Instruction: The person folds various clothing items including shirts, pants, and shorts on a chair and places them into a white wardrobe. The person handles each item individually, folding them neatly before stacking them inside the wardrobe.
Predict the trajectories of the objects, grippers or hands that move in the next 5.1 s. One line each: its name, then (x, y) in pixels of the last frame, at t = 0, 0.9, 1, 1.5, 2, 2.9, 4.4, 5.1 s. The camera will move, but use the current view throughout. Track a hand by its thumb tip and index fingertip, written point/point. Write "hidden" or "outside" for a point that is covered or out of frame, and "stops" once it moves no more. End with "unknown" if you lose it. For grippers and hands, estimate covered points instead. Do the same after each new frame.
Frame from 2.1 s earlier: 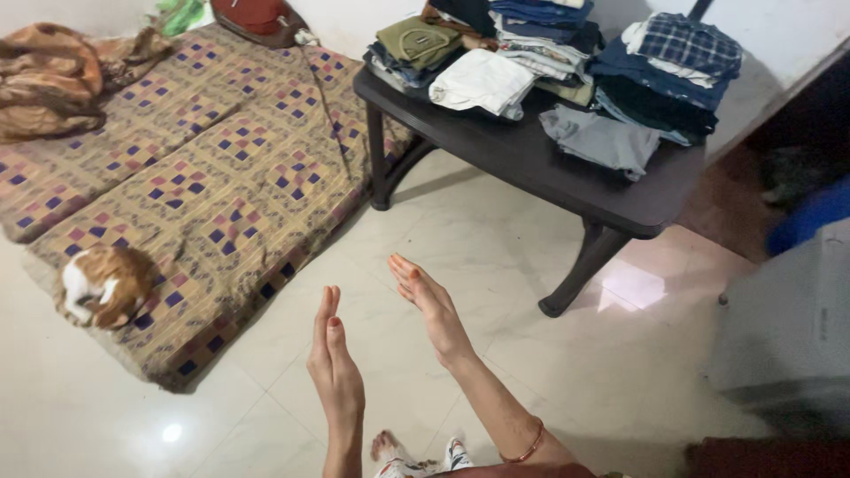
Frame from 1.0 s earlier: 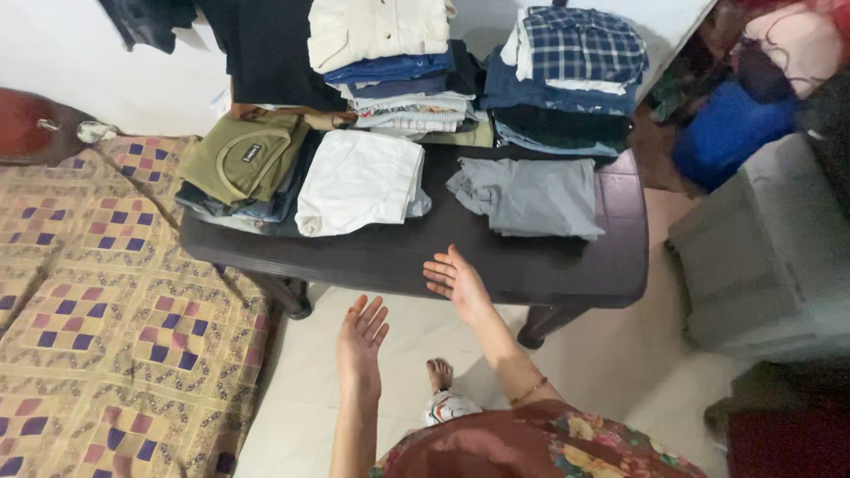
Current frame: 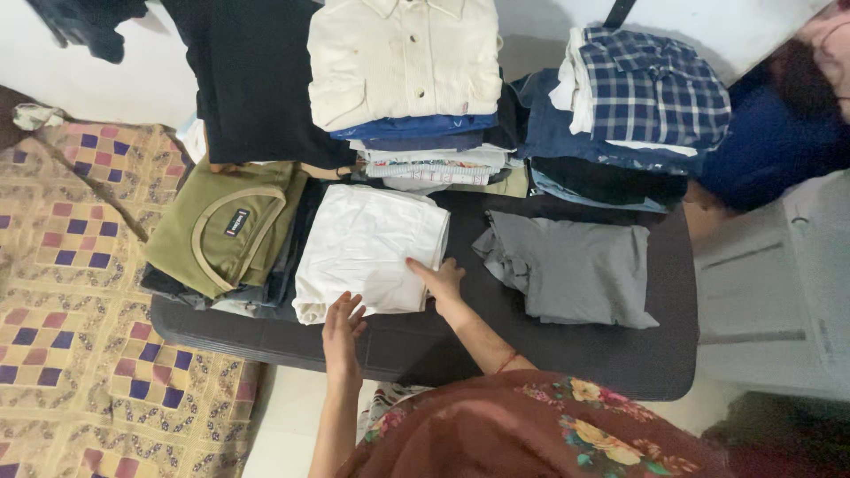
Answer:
folded white and pale grey clothes bundle: (372, 251) (352, 235) (352, 236) (350, 238) (359, 269) (429, 300) outside outside
left hand: (348, 303)/(348, 291) (374, 252)/(374, 244) (376, 250)/(375, 243) (376, 261)/(367, 232) (390, 318)/(397, 271) (378, 294)/(355, 301) outside outside
right hand: (408, 258)/(448, 258) (408, 241)/(411, 237) (407, 239)/(409, 233) (421, 224)/(420, 235) (403, 255)/(400, 250) (475, 283)/(464, 278) outside outside

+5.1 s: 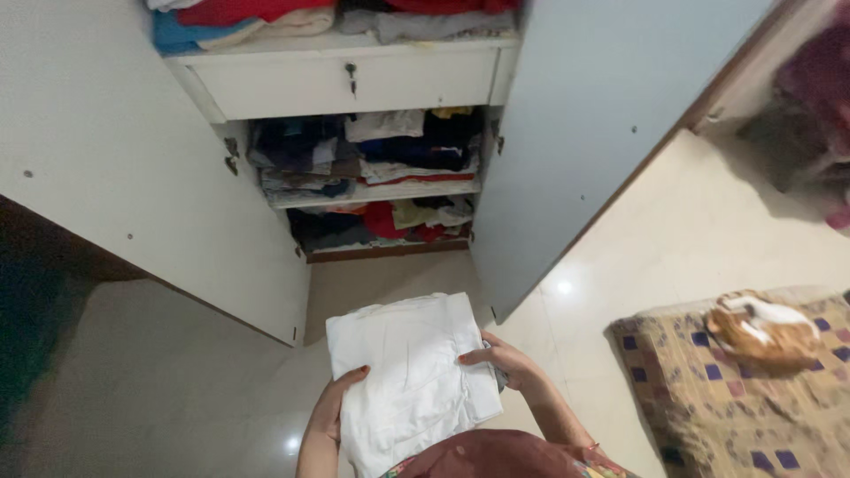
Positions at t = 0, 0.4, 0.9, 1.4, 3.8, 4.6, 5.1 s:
folded white and pale grey clothes bundle: (410, 378) (335, 286) (187, 30) outside hidden hidden hidden
left hand: (366, 367)/(380, 365) (288, 286)/(287, 296) (126, 15)/(111, 12) outside outside (799, 417)/(837, 443) outside
right hand: (464, 361)/(458, 336) (376, 251)/(372, 237) (246, 22)/outside outside outside outside outside

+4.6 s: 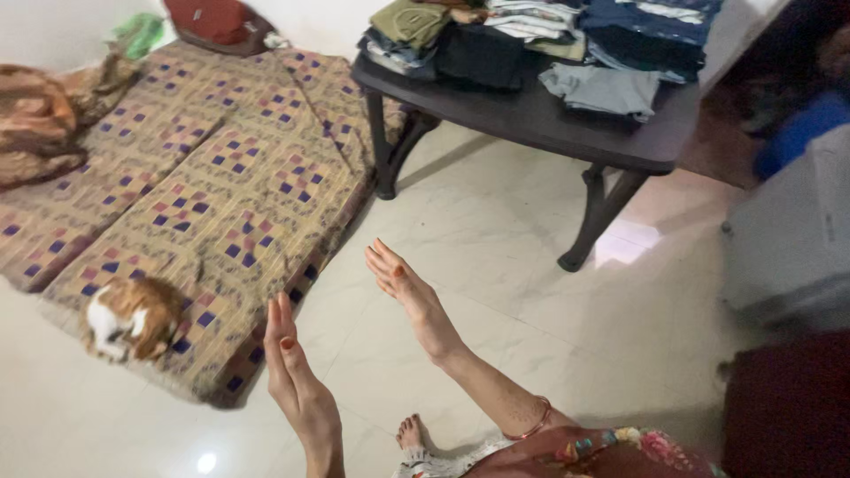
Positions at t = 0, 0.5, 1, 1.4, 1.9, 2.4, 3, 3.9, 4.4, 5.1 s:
folded black button shirt: (479, 56) (479, 56) (479, 56) (479, 56) (484, 63) (498, 78) (506, 79) (477, 176) (549, 311) (642, 439)
left hand: (282, 336)/(272, 301) (393, 179)/(391, 169) (425, 114)/(426, 119) (442, 78)/(439, 85) (466, 75)/(442, 66) (485, 94)/(455, 92) (497, 83)/(480, 105) (481, 194)/(472, 207) (590, 321)/(568, 342) (683, 441)/(664, 458)
right hand: (400, 267)/(377, 239) (514, 168)/(498, 167) (554, 109)/(543, 119) (527, 87)/(539, 96) (514, 77)/(526, 85) (535, 94)/(539, 99) (532, 72)/(536, 89) (489, 151)/(476, 160) (518, 275)/(505, 285) (591, 418)/(574, 425)

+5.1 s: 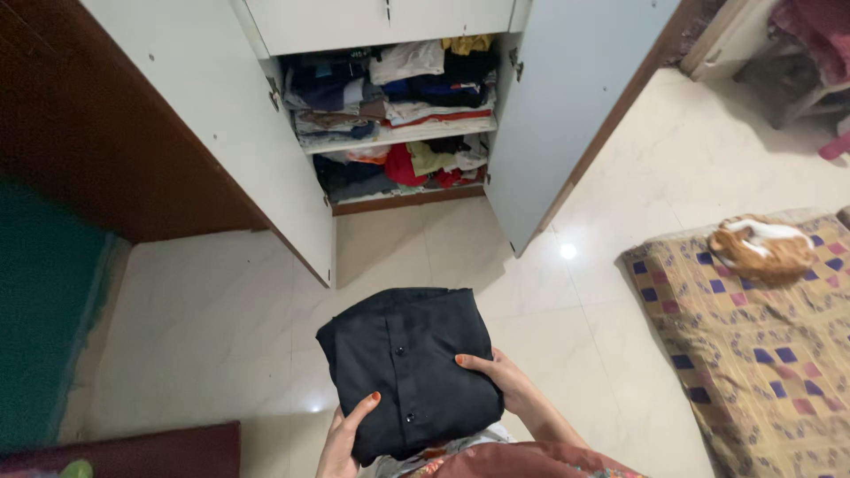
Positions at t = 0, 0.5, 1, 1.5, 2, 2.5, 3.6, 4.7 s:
folded black button shirt: (409, 372) (396, 183) (339, 9) outside outside outside outside outside
left hand: (375, 395)/(368, 385) (363, 219)/(362, 226) (303, 71)/(297, 82) outside outside outside outside outside
right hand: (459, 358)/(456, 354) (440, 190)/(441, 195) (387, 30)/(387, 46) outside outside outside outside outside

